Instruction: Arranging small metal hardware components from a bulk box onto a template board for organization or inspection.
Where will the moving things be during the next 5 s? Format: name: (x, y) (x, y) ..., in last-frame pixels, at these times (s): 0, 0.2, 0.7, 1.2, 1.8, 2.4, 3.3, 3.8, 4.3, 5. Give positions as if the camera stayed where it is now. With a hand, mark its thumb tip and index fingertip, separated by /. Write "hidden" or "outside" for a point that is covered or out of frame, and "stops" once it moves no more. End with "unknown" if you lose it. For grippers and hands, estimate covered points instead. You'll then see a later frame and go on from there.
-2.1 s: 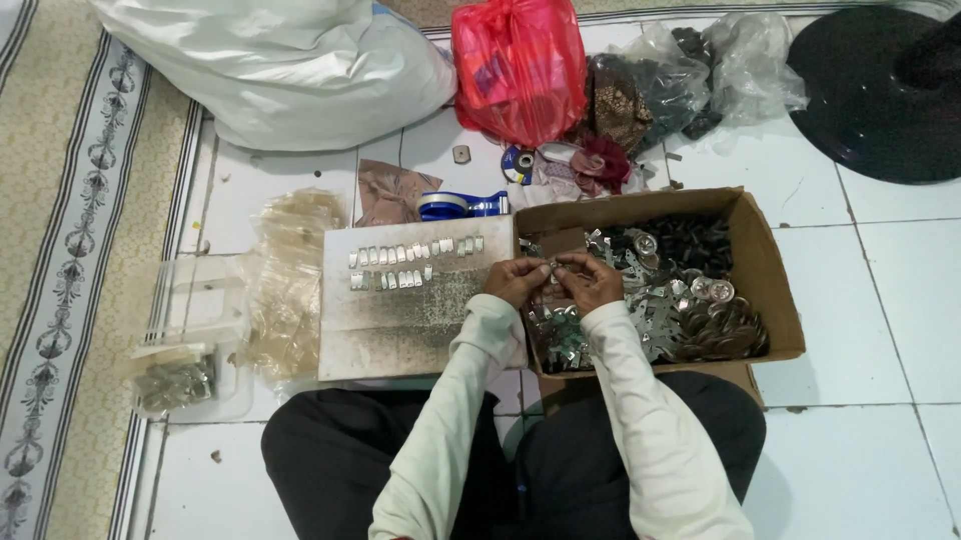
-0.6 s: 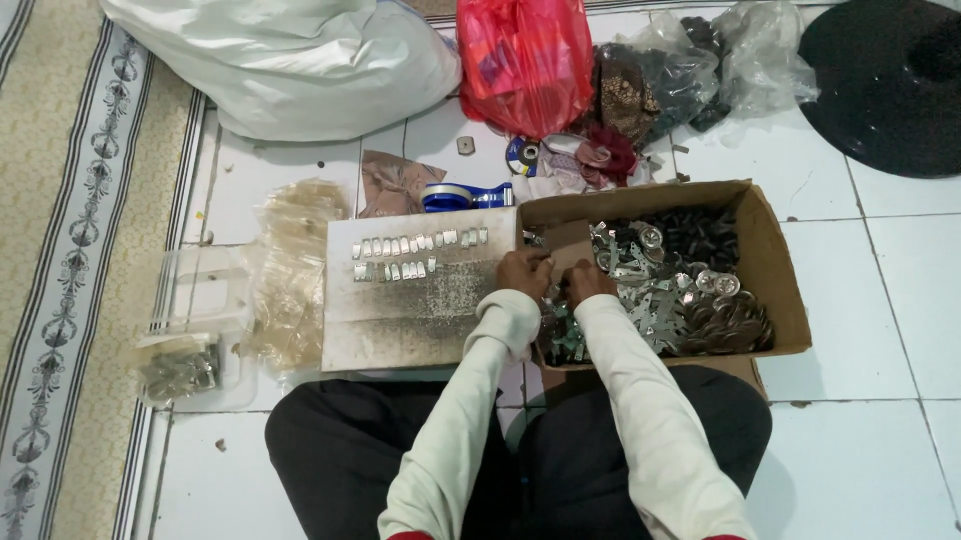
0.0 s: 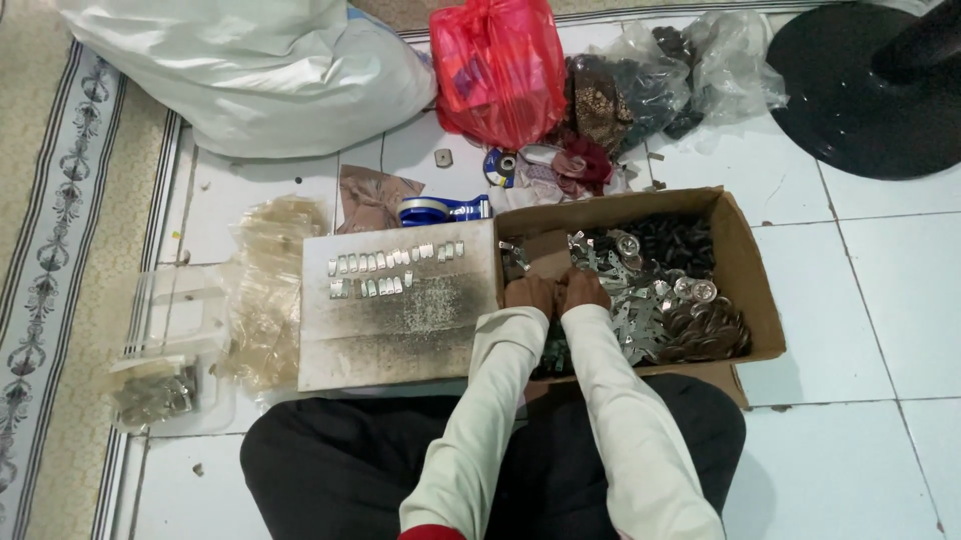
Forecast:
small silver metal clip: hidden hidden (514, 255) (414, 281) (401, 288) (414, 282) stops
small silver metal clip: hidden hidden (566, 248) (435, 279) (416, 285) (424, 280) stops
small silver metal clip: hidden hidden (576, 238) (447, 279) (433, 282) stops
small silver metal clip: hidden hidden hidden hidden hidden hidden hidden (539, 272) (543, 277) (503, 255)
small silver metal clip: hidden hidden hidden hidden hidden hidden hidden (555, 274) (551, 278) (523, 269)
left hand: (534, 293)/(536, 302) (535, 288)/(538, 294) (521, 273)/(518, 265) (416, 285)/(416, 278) (402, 295)/(401, 290) (414, 300)/(412, 294) (522, 289)/(525, 288) (538, 273)/(534, 266) (540, 271)/(540, 266) (503, 273)/(497, 259)
right hand: (568, 291)/(567, 285) (566, 277)/(571, 275) (564, 251)/(571, 246) (433, 284)/(432, 277) (433, 289)/(429, 276) (462, 274)/(464, 276) (556, 297)/(554, 289) (551, 278)/(556, 276) (546, 281)/(551, 280) (529, 274)/(532, 276)

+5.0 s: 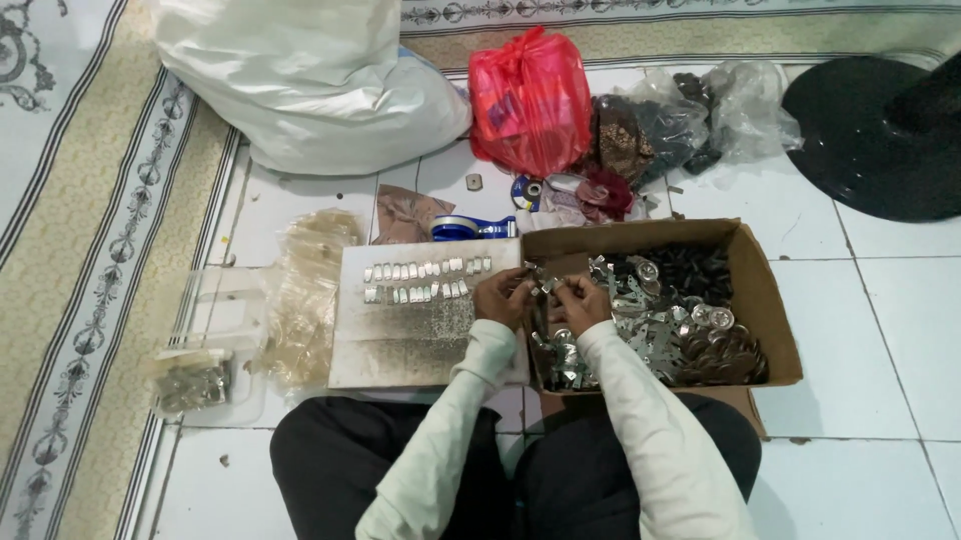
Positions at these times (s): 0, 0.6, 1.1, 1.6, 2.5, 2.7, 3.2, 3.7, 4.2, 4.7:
small silver metal clip: (530, 268) (471, 282) stops
small silver metal clip: (547, 285) (484, 281) stops
small silver metal clip: (556, 282) (491, 279) stops
left hand: (530, 284)/(524, 272) (468, 284)/(471, 277) (463, 285)/(464, 275) (462, 303)/(466, 289) (541, 307)/(547, 307) (556, 315)/(560, 316) (554, 305)/(559, 302) (557, 288)/(565, 280) (561, 309)/(566, 298) (567, 305)/(568, 293)
right hand: (554, 287)/(556, 290) (489, 285)/(490, 286) (491, 286)/(488, 275) (491, 281)/(495, 276) (574, 324)/(564, 316) (579, 326)/(573, 311) (562, 331)/(568, 337) (572, 336)/(570, 324) (572, 314)/(566, 314) (581, 315)/(575, 302)

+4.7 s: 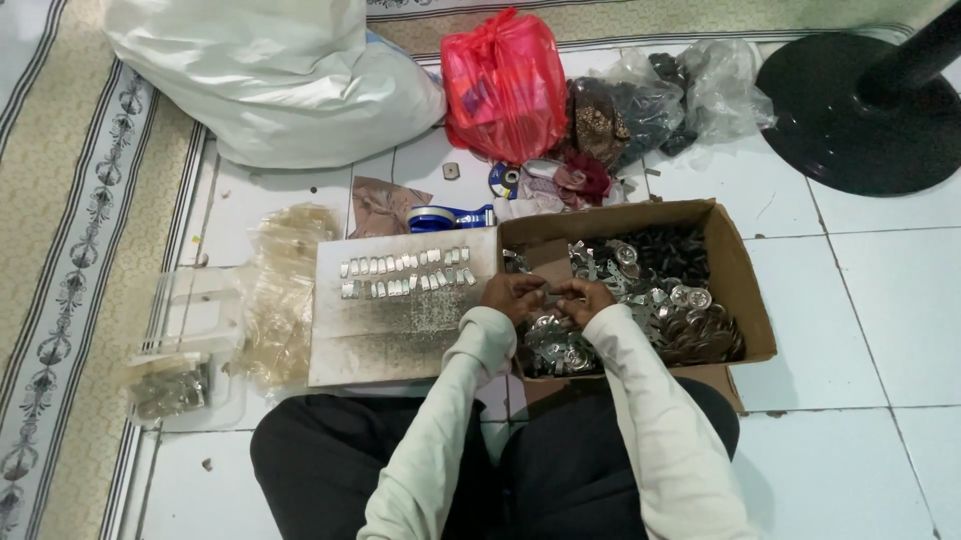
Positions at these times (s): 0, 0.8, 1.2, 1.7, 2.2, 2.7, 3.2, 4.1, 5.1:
small silver metal clip: (539, 291) (536, 284) (535, 286) (534, 282) (531, 276) (535, 279) (533, 276) (369, 317) (339, 323)
small silver metal clip: (551, 297) (547, 288) (545, 287) (548, 284) (541, 282) (541, 280) (544, 271) (419, 308) (367, 313)
small silver metal clip: hidden (560, 284) (562, 281) (554, 282) (553, 278) (557, 283) (551, 274) (429, 310) (376, 311)
left hand: (545, 295)/(547, 283) (540, 291)/(538, 277) (539, 286)/(541, 278) (537, 282)/(539, 274) (532, 272)/(533, 270) (536, 276)/(535, 275) (533, 273)/(537, 273) (360, 320)/(360, 315) (327, 329)/(318, 319)
right hand: (560, 304)/(555, 291) (571, 286)/(570, 280) (564, 284)/(564, 283) (551, 291)/(557, 282) (550, 284)/(556, 278) (547, 286)/(554, 283) (549, 281)/(558, 272) (407, 320)/(415, 316) (350, 324)/(351, 312)

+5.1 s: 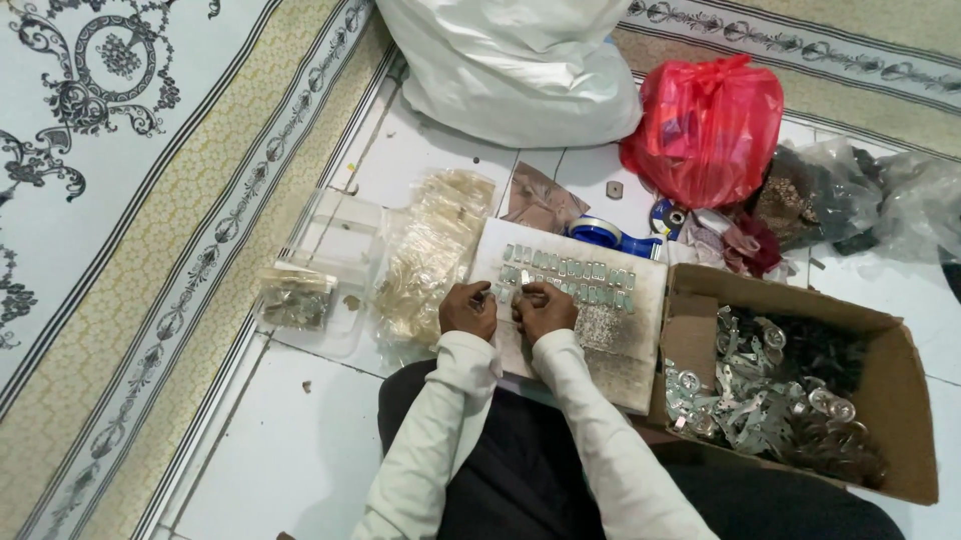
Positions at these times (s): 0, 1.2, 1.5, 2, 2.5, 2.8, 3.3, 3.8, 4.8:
left hand: (494, 299)/(490, 286) (496, 299)/(493, 291) (588, 314)/(595, 304) (697, 334)/(717, 322) (688, 320)/(701, 312) (722, 327)/(705, 315) (710, 330)/(710, 321) (708, 327)/(704, 321) (719, 327)/(707, 314)
right hand: (518, 302)/(522, 291) (584, 325)/(586, 313) (704, 368)/(699, 353) (675, 364)/(673, 355) (681, 354)/(676, 347) (712, 347)/(707, 348) (712, 344)/(714, 343) (726, 347)/(723, 334) (721, 339)/(719, 337)

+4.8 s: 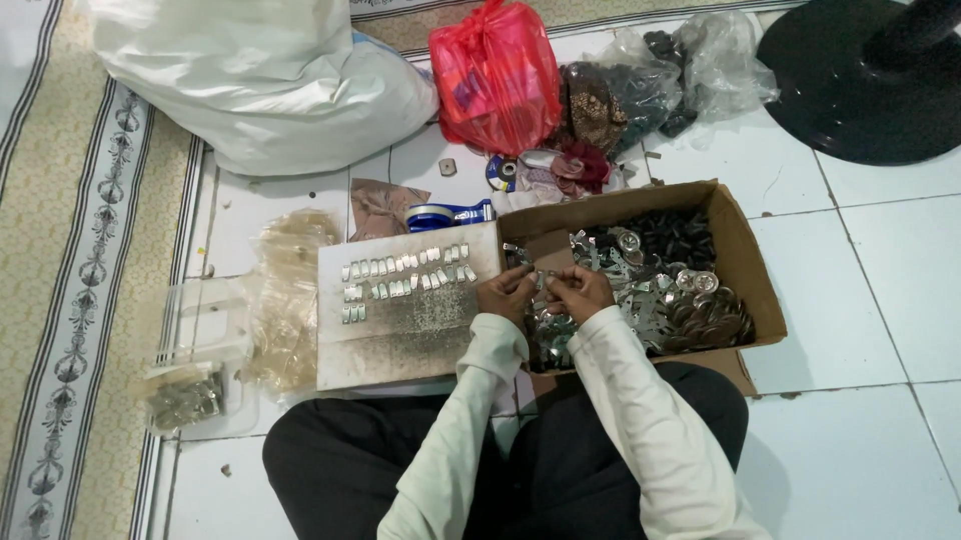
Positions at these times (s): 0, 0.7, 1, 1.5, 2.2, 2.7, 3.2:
small silver metal clip: (533, 274) (482, 292) (374, 318) (351, 323) (369, 328) (361, 333) (364, 319)
small silver metal clip: (544, 276) (521, 281) (410, 316) (362, 320) (374, 323) (371, 324) (373, 316)
small silver metal clip: (553, 278) (528, 284) (418, 317) (373, 320) (382, 320) stops
left hand: (532, 275)/(524, 266) (486, 292)/(479, 285) (380, 322)/(375, 313) (357, 324)/(350, 317) (378, 330)/(372, 324) (375, 331)/(369, 325) (510, 299)/(516, 300)
right hand: (547, 283)/(552, 281) (523, 289)/(527, 285) (411, 328)/(415, 316) (371, 323)/(369, 314) (385, 322)/(384, 312) (384, 329)/(382, 309) (526, 289)/(523, 277)

